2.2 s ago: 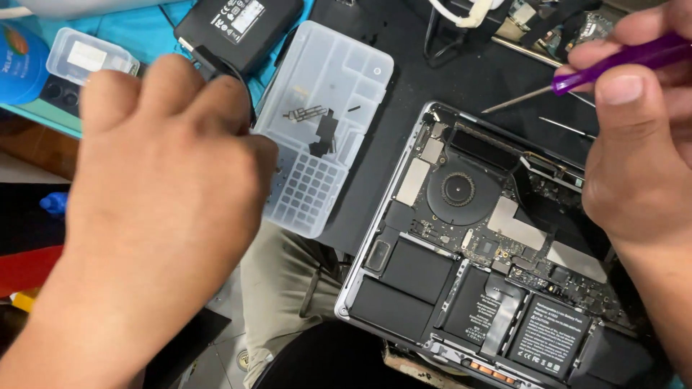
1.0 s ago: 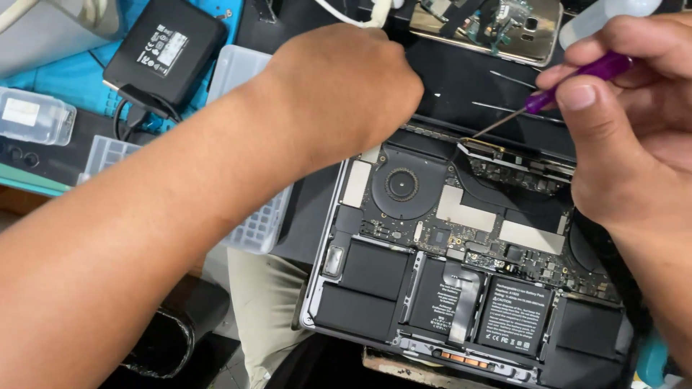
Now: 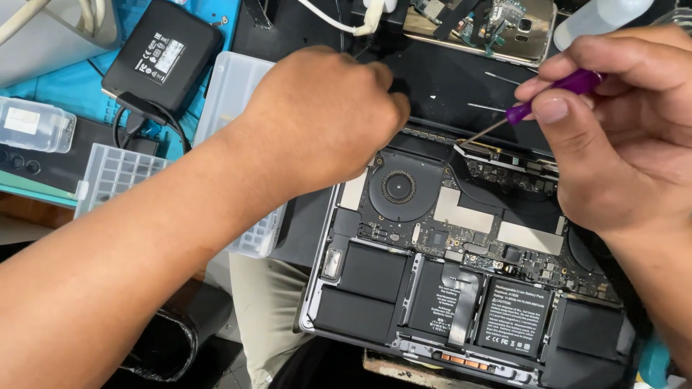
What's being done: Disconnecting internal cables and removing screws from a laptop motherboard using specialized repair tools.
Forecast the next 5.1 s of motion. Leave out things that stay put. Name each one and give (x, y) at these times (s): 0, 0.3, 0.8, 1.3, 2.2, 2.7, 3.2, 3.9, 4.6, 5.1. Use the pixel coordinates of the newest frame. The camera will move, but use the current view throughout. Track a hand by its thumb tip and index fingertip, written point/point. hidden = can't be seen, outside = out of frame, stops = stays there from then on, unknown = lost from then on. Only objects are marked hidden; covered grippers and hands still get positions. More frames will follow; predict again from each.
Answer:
purple-handled screwdriver: (527, 110) (523, 115) (506, 98) (410, 85) (385, 92) (383, 93) (391, 83) (381, 90) (386, 81) (386, 83)
left hand: (350, 123)/(365, 122) (224, 156)/(231, 150) (149, 190)/(162, 203) (409, 103)/(411, 83) (379, 107)/(386, 76) (380, 108)/(383, 82) (391, 100)/(357, 128) (371, 113)/(353, 125) (402, 97)/(365, 126) (398, 106)/(375, 124)
right hand: (543, 92)/(583, 52) (511, 85)/(572, 43) (489, 71)/(527, 29) (409, 62)/(430, 41) (381, 66)/(401, 53) (381, 70)/(402, 56) (369, 84)/(404, 74) (358, 115)/(396, 74) (376, 89)/(397, 69) (383, 81)/(401, 73)

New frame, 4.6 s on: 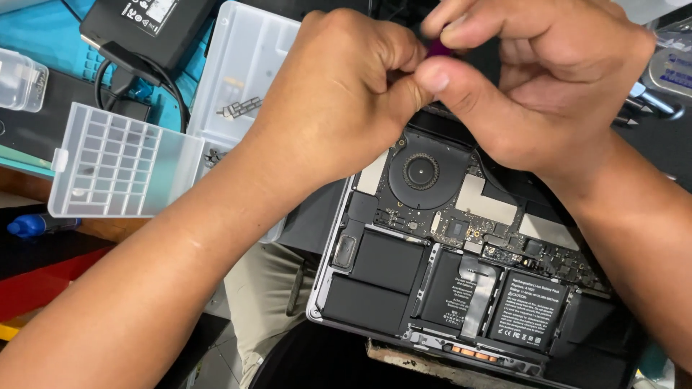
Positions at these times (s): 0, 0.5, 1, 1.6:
purple-handled screwdriver: (436, 50) (436, 52) (527, 0) (549, 75)
left hand: (451, 70)/(403, 102) (445, 81)/(416, 100) (419, 174)/(427, 139) outside
right hand: (424, 58)/(454, 35) (435, 49)/(457, 41) outside/(562, 17) (579, 93)/(552, 85)

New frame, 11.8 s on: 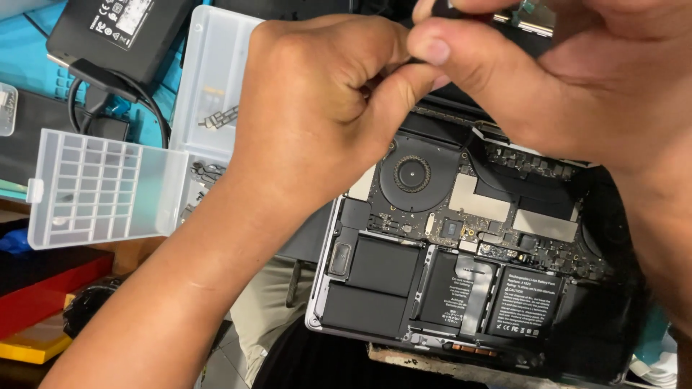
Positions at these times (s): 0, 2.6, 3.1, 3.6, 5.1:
black precision screwdriver: (430, 38) hidden (645, 238) hidden outside
left hand: (440, 56)/(405, 80) (363, 127)/(370, 126) (367, 130)/(369, 143) (378, 132)/(382, 135) (643, 162)/(652, 149)

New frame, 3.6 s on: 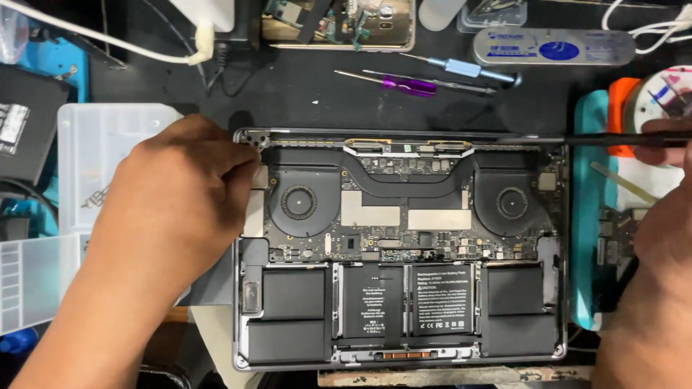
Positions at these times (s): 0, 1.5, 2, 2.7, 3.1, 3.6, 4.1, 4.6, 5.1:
black precision screwdriver: hidden (504, 90) (485, 90) (486, 95) (508, 102) outside outside (633, 363) outside
left hand: (246, 165)/(254, 166) (456, 138)/(462, 126) (453, 129)/(445, 133) (446, 136)/(465, 137) (411, 134)/(440, 93) (375, 247)/(369, 213) (375, 186)/(379, 150) (460, 115)/(440, 111) (564, 367)/(557, 362)

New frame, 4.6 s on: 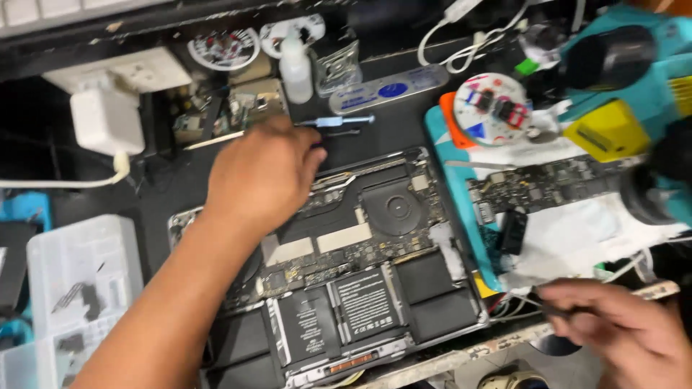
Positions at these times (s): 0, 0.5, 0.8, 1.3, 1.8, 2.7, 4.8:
black precision screwdriver: (557, 311) (511, 325) (515, 319) (556, 210) (564, 230) outside (585, 279)
black precision screwdriver: (337, 134) (337, 134) (337, 134) (337, 134) (337, 134) (337, 134) (285, 129)
left hand: (320, 158)/(312, 158) (433, 320)/(427, 318) (437, 315)/(435, 289) (336, 293)/(336, 290) (304, 258)/(299, 266) (294, 143)/(296, 132) (284, 160)/(276, 124)
right hand: (576, 318)/(550, 285) (509, 334)/(499, 309) (504, 325)/(491, 301) (562, 236)/(562, 198) (567, 248)/(569, 228) outside (592, 290)/(578, 275)

